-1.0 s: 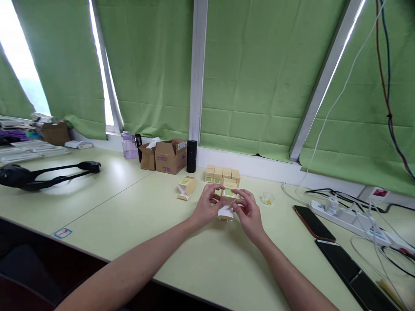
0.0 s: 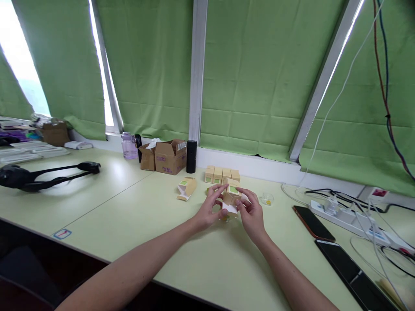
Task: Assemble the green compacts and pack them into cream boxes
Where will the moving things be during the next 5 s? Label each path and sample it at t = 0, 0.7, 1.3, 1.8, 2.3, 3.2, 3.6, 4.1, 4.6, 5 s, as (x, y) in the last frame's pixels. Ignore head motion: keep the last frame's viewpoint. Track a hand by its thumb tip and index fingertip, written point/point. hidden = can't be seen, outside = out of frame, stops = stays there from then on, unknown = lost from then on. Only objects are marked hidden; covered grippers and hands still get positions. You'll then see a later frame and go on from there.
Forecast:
cream box with green label: (231, 198) (229, 198) (227, 197) (226, 196) (225, 196) (228, 195) (227, 194) (227, 194) (227, 193) (228, 190)
left hand: (229, 211)/(229, 186) (228, 206)/(226, 186) (226, 203)/(224, 187) (225, 201)/(222, 188) (225, 200)/(221, 189) (227, 202)/(226, 188) (227, 201)/(226, 189) (226, 200)/(225, 190) stops

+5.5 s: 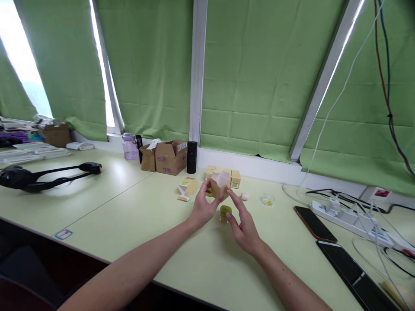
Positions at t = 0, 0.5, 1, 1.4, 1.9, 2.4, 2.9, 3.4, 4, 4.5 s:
cream box with green label: (219, 186) (216, 190) (224, 208) (223, 208) (224, 209) (227, 212) (228, 215) stops
green compact with clear lid: (225, 213) (225, 213) (238, 207) (237, 207) (238, 207) (246, 191) (236, 197) (234, 200) (229, 207) (228, 209)
left hand: (223, 194)/(214, 180) (218, 196)/(213, 185) (220, 213)/(223, 198) (220, 197)/(220, 196) (217, 200)/(221, 191) (215, 207)/(223, 194) stops
right hand: (227, 213)/(228, 191) (230, 217)/(228, 206) (241, 211)/(240, 204) (241, 211)/(240, 204) (241, 211)/(240, 205) (247, 196)/(250, 187) (239, 202)/(239, 190) (238, 206)/(235, 196) (234, 212)/(232, 206) (233, 205)/(230, 208)

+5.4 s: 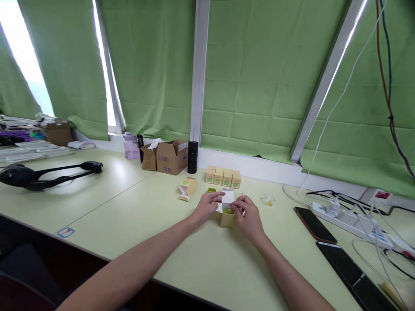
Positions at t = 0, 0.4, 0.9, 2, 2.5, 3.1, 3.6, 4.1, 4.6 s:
left hand: (216, 209)/(226, 195) (216, 206)/(226, 195) (219, 204)/(226, 195) (228, 206)/(223, 197) (226, 207)/(223, 197) (226, 206)/(223, 196) (226, 206)/(220, 194) (225, 206)/(224, 199) (226, 206)/(224, 205)
right hand: (233, 205)/(229, 207) (242, 201)/(240, 200) (239, 201)/(239, 200) (238, 203)/(239, 200) (235, 205)/(237, 200) (230, 206)/(234, 201) stops

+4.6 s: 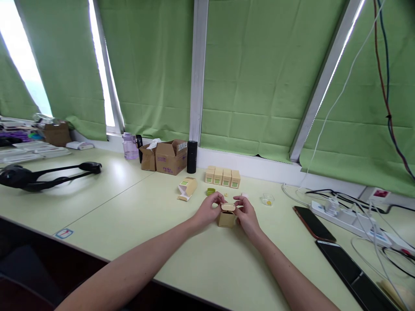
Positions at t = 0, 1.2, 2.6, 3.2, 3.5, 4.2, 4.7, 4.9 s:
left hand: (226, 206)/(224, 204) (223, 212)/(225, 212) (223, 212)/(220, 217) (218, 199)/(216, 210) (217, 201)/(223, 202) (216, 205)/(220, 209) (214, 209)/(215, 211) (214, 209)/(215, 211)
right hand: (231, 206)/(233, 200) (234, 211)/(233, 212) (236, 216)/(235, 220) (241, 209)/(239, 203) (237, 216)/(235, 207) (241, 214)/(237, 203) (239, 222)/(234, 204) (235, 220)/(231, 200)

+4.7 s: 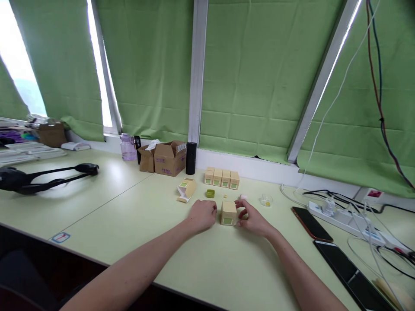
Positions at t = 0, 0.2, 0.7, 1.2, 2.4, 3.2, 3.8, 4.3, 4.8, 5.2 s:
cream box with green label: (228, 213) (228, 213) (239, 191) (245, 186) (241, 180) stops
green compact shell: (210, 193) (210, 193) (210, 193) (210, 193) (210, 193) (210, 193) (210, 193) (225, 199) stops
left hand: (214, 211)/(215, 213) (214, 210)/(215, 213) (215, 209)/(216, 212) (217, 211)/(217, 215) (217, 211)/(218, 215) (209, 198)/(211, 194) (209, 197)/(209, 190) (219, 206)/(226, 196) (222, 209)/(225, 195) (223, 206)/(225, 196)
right hand: (239, 223)/(234, 206) (234, 221)/(230, 202) (242, 197)/(237, 184) (248, 188)/(246, 179) (238, 179)/(240, 177) (233, 213)/(231, 208) (233, 215)/(230, 209) (231, 211)/(231, 197) (230, 209)/(232, 197) (231, 207)/(233, 196)

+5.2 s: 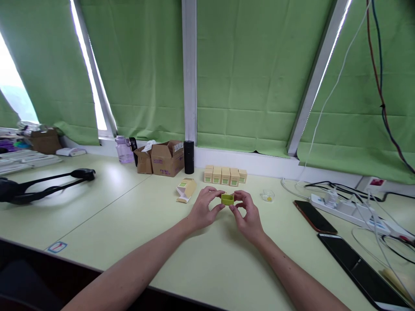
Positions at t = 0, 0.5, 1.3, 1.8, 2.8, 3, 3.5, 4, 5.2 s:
green compact shell: (228, 200) (227, 201) (227, 201) (227, 204) (220, 192) (220, 192) (223, 196) (226, 201) (228, 205)
left hand: (224, 205)/(226, 194) (222, 199)/(223, 202) (219, 199)/(223, 193) (220, 206)/(231, 196) (220, 201)/(218, 187) (221, 201)/(219, 186) (223, 204)/(222, 189) (226, 209)/(227, 194) (228, 215)/(231, 199)
right hand: (232, 205)/(234, 193) (231, 208)/(230, 192) (229, 208)/(230, 196) (228, 208)/(229, 199) (233, 203)/(224, 199) (234, 203)/(226, 199) (231, 203)/(230, 200) (238, 198)/(238, 204) (237, 208)/(232, 205)

